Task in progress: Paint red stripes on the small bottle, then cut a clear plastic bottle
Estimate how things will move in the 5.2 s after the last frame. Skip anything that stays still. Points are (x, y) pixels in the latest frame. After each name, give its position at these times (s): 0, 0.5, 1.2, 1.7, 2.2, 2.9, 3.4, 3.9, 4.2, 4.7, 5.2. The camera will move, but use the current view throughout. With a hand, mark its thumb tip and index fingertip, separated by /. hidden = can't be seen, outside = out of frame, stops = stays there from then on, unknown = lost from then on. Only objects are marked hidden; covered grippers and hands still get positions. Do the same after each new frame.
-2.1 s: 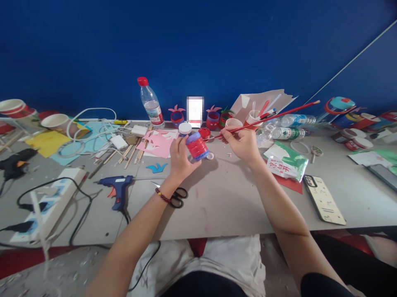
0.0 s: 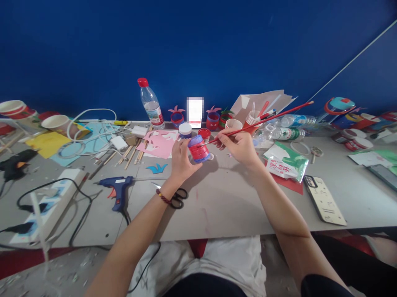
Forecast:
long red paintbrush: (257, 124) (265, 119) (257, 122) (268, 118) (256, 122) (253, 124) (262, 119) (253, 123) (262, 119) (261, 118) (257, 120)
right hand: (217, 134)/(215, 138) (222, 129)/(222, 135) (218, 131)/(218, 137) (227, 126)/(227, 132) (218, 132)/(218, 139) (214, 137)/(213, 142) (221, 129)/(223, 135) (214, 137)/(213, 141) (219, 133)/(218, 139) (222, 131)/(221, 137) (217, 133)/(218, 140)

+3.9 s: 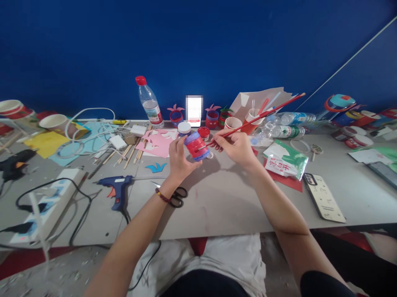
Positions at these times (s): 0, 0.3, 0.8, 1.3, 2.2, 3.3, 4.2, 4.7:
long red paintbrush: (253, 121) (262, 117) (261, 116) (257, 117) (252, 122) (257, 124) (259, 121) (254, 125)
right hand: (213, 135)/(212, 140) (218, 131)/(217, 138) (221, 130)/(221, 136) (217, 132)/(217, 138) (212, 137)/(212, 143) (216, 137)/(218, 141) (219, 136)/(220, 141) (214, 138)/(216, 144)

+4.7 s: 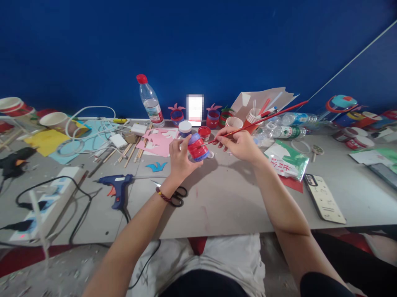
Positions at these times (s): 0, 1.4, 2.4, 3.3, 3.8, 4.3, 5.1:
long red paintbrush: (256, 124) (264, 121) (268, 118) (268, 118) (260, 122) (253, 124) (251, 125)
right hand: (214, 137)/(216, 143) (222, 133)/(224, 138) (223, 131)/(225, 135) (225, 129)/(229, 134) (219, 134)/(220, 139) (214, 136)/(216, 141) (215, 137)/(216, 142)

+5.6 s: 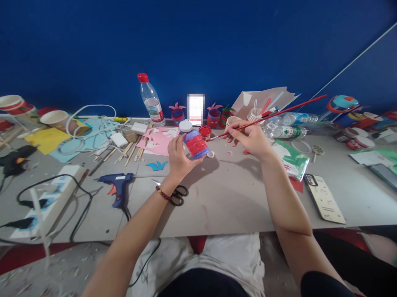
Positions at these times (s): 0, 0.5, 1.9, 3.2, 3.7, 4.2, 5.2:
small red and purple painted bottle: (196, 145) (196, 145) (197, 146) (199, 144) (187, 139) (180, 139) (193, 139)
long red paintbrush: (268, 118) (258, 121) (271, 116) (249, 119) (252, 119) (251, 120) (260, 146)
left hand: (204, 155)/(185, 135) (204, 155)/(185, 135) (199, 158)/(188, 135) (203, 156)/(187, 135) (172, 136)/(191, 139) (166, 137)/(191, 140) (181, 141)/(195, 141)
right hand: (225, 130)/(227, 134) (219, 134)/(221, 140) (230, 126)/(233, 132) (259, 107)/(255, 116) (253, 112)/(251, 118) (250, 114)/(249, 118) (226, 130)/(218, 128)

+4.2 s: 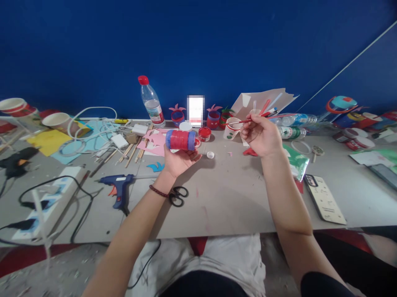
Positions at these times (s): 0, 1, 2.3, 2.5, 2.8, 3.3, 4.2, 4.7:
small red and purple painted bottle: (181, 140) (193, 140) (202, 149) (202, 147) (201, 151) (200, 152) (197, 150) (199, 154)
long red paintbrush: (251, 120) (260, 146) (285, 135) (264, 142) (265, 143) (254, 141) (247, 147) (239, 148)
left hand: (167, 138)/(191, 141) (182, 141)/(196, 142) (206, 162)/(196, 138) (204, 160)/(199, 141) (202, 161)/(203, 145) (208, 164)/(202, 146) (203, 156)/(188, 135) (194, 146)/(185, 136)
right hand: (250, 115)/(249, 119) (226, 131)/(219, 129) (243, 117)/(233, 119) (233, 123)/(226, 122) (233, 124)/(227, 121) (229, 128)/(221, 125) (223, 133)/(215, 131) (216, 139)/(210, 134)

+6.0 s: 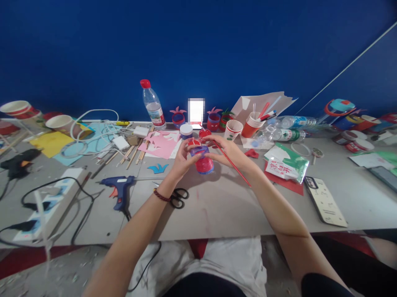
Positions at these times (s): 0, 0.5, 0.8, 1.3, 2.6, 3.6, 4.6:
small red and purple painted bottle: (203, 161) (205, 161) (206, 161) (209, 160) (220, 136) stops
long red paintbrush: (226, 156) (226, 156) (225, 155) (226, 156) (228, 148) (271, 129) (240, 139)
left hand: (202, 154)/(193, 141) (203, 156)/(194, 140) (204, 158)/(195, 138) (204, 158)/(196, 137) (195, 149)/(190, 140) (199, 152)/(196, 142) (198, 153)/(196, 144)
right hand: (205, 155)/(201, 140) (205, 154)/(203, 140) (205, 156)/(202, 141) (206, 156)/(202, 140) (219, 137)/(223, 138) (246, 118)/(248, 123) (236, 133)/(233, 131)

